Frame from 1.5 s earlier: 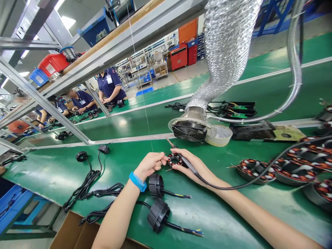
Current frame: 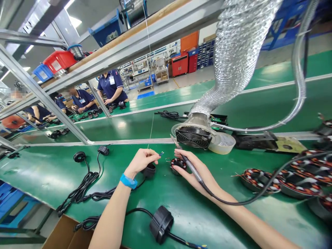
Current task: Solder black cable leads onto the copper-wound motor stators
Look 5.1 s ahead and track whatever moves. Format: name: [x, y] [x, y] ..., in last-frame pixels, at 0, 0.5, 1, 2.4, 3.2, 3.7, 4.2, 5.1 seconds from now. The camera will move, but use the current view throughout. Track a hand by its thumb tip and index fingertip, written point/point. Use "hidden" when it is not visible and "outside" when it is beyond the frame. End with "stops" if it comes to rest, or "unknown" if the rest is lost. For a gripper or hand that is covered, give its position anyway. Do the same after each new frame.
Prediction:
soldering iron: [192, 168] [186, 165] [189, 167] [186, 167] [177, 178] [187, 169] [184, 167] [198, 163]
copper-wound motor stator: [178, 165] [174, 169] [175, 170] [174, 166] [173, 169] [172, 170] [173, 168] [176, 167]
black motor cap with power cable: [149, 169] [152, 175] [159, 180] [158, 181] [159, 185] [157, 184] [157, 184] [155, 179]
thin solder wire: [153, 93] [157, 97] [163, 97] [157, 97] [159, 94] [153, 94] [152, 96] [150, 97]
left hand: [161, 156]/[158, 161] [167, 167]/[167, 161] [171, 165]/[169, 160] [170, 163]/[167, 162] [174, 167]/[170, 168] [171, 166]/[168, 167] [169, 164]/[166, 166] [163, 161]/[162, 162]
right hand: [175, 165]/[175, 151] [170, 158]/[172, 147] [171, 160]/[173, 150] [170, 161]/[172, 151] [163, 172]/[159, 160] [171, 160]/[172, 151] [171, 160]/[171, 150] [179, 156]/[176, 161]

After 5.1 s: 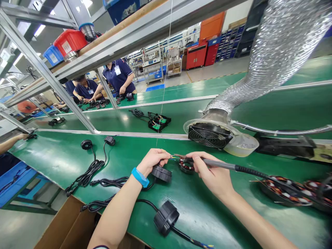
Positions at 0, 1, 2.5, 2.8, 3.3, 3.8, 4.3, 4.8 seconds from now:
soldering iron: [214, 163] [218, 161] [217, 166] [217, 166] [217, 166] [206, 164] [192, 163] [190, 166]
right hand: [192, 154]/[187, 158] [198, 153]/[191, 156] [196, 155]/[189, 158] [196, 155]/[189, 158] [195, 155]/[189, 157] [188, 153]/[184, 150] [181, 155]/[176, 146] [177, 158]/[172, 149]

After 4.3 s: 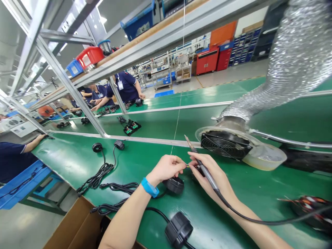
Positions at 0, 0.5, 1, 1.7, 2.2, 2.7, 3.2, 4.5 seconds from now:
soldering iron: [206, 174] [205, 176] [246, 183] [241, 183] [242, 182] [239, 187] [243, 188] hidden
thin solder wire: [182, 93] [181, 91] [179, 93] [180, 96] [181, 96] [179, 97] [179, 98] [176, 119]
left hand: [187, 166]/[186, 169] [190, 165]/[181, 169] stops
right hand: [194, 164]/[188, 154] [190, 167]/[184, 157] [215, 167]/[208, 170] [213, 169]/[206, 173] [214, 168]/[206, 173] [212, 171]/[204, 175] [214, 171]/[206, 175] unknown

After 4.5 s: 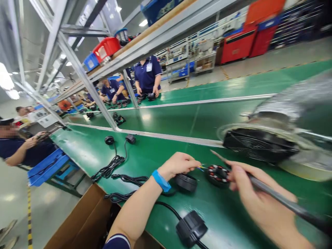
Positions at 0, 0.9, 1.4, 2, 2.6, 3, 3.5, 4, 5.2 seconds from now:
soldering iron: hidden [230, 178] [238, 181] [235, 192] [234, 181] [293, 218] [280, 215] [285, 213] [294, 215]
copper-wound motor stator: [218, 175] [219, 172] [224, 175] [220, 178] [218, 170] [223, 170] stops
thin solder wire: [196, 114] [207, 84] [206, 79] [206, 80] [205, 84] [203, 87] [203, 84] [203, 85] [203, 87]
left hand: [205, 165]/[196, 170] [209, 163]/[200, 168] [210, 170]/[201, 173] [208, 168]/[201, 172] [208, 168]/[203, 173] [203, 166]/[201, 171] stops

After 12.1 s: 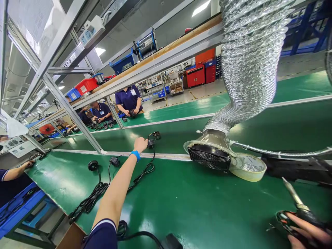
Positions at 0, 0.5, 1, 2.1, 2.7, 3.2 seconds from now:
soldering iron: hidden hidden [302, 223] [217, 214] [221, 218] [224, 219]
copper-wound motor stator: [157, 135] [158, 136] [159, 138] [182, 163] stops
black motor cap with power cable: [150, 144] [154, 135] [150, 143] [169, 149] stops
copper-wound motor stator: hidden hidden [281, 224] [206, 208] [206, 206] [208, 208]
left hand: [147, 139]/[145, 143] [158, 138]/[153, 133] [162, 145]/[159, 138] [192, 198]/[186, 206] [196, 197]/[191, 205] unknown

